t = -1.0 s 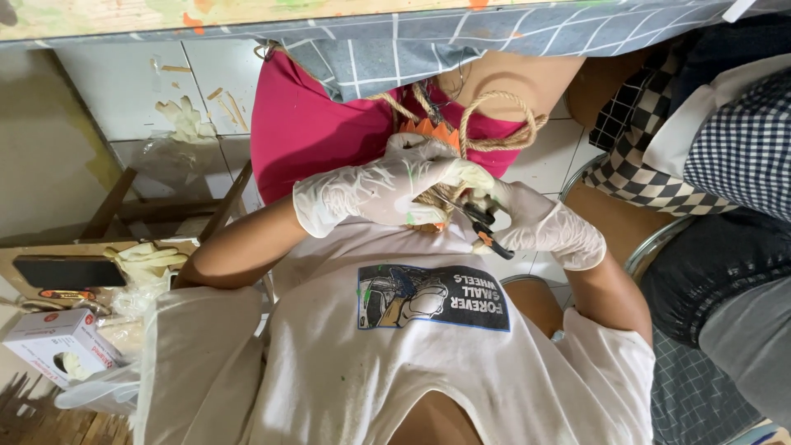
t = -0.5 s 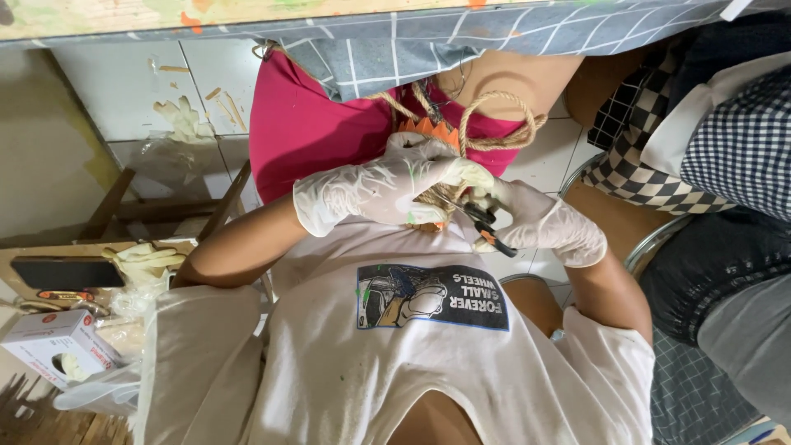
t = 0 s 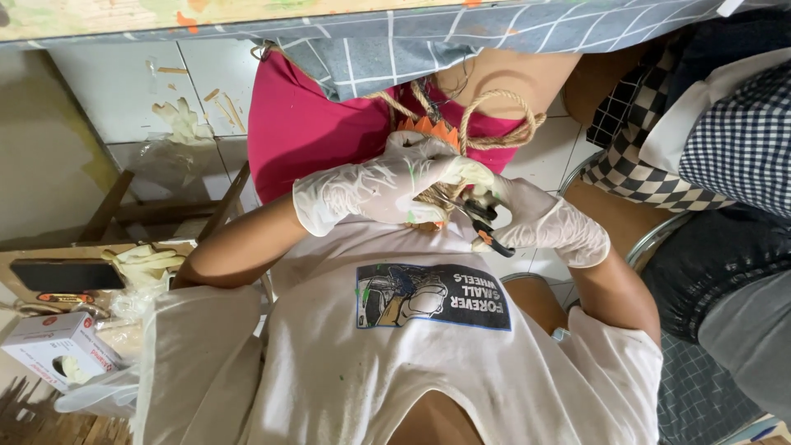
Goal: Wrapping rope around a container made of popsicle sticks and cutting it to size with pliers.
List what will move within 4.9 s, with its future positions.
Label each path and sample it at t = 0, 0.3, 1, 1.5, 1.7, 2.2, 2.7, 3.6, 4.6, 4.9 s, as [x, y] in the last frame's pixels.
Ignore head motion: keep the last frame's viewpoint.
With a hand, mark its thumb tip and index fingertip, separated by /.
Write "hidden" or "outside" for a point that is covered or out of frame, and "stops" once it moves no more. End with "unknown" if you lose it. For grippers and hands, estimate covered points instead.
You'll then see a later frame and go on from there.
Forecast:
jute rope: [465, 132] [466, 131] [472, 135] [466, 132] [467, 133] [467, 133] [466, 138] [494, 148] [508, 156] [501, 148]
left hand: [455, 235]/[463, 165] [457, 237]/[463, 165] [450, 215]/[489, 169] [452, 215]/[486, 174] [451, 217]/[488, 172] [456, 230]/[488, 172] [444, 225]/[479, 191] [451, 222]/[475, 189] [463, 228]/[478, 185] [462, 226]/[482, 186]
right hand: [470, 255]/[464, 202] [475, 255]/[465, 200] [465, 256]/[466, 204] [488, 248]/[474, 193] [492, 248]/[468, 183] [495, 256]/[469, 187] [488, 256]/[471, 198] [465, 244]/[464, 214] [462, 243]/[461, 213] [465, 244]/[467, 225]

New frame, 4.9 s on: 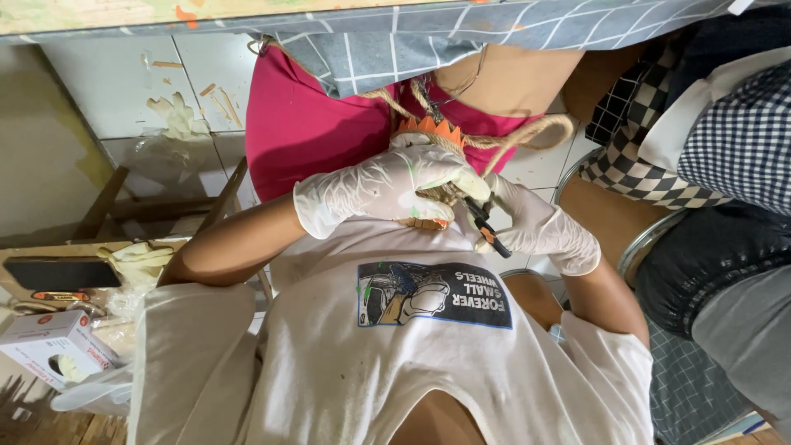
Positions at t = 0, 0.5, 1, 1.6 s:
left hand: [464, 226]/[484, 186] [450, 217]/[481, 197] [468, 226]/[480, 188] [467, 226]/[483, 191]
right hand: [466, 243]/[468, 224] [467, 245]/[471, 232] [472, 253]/[465, 205] [463, 260]/[457, 184]

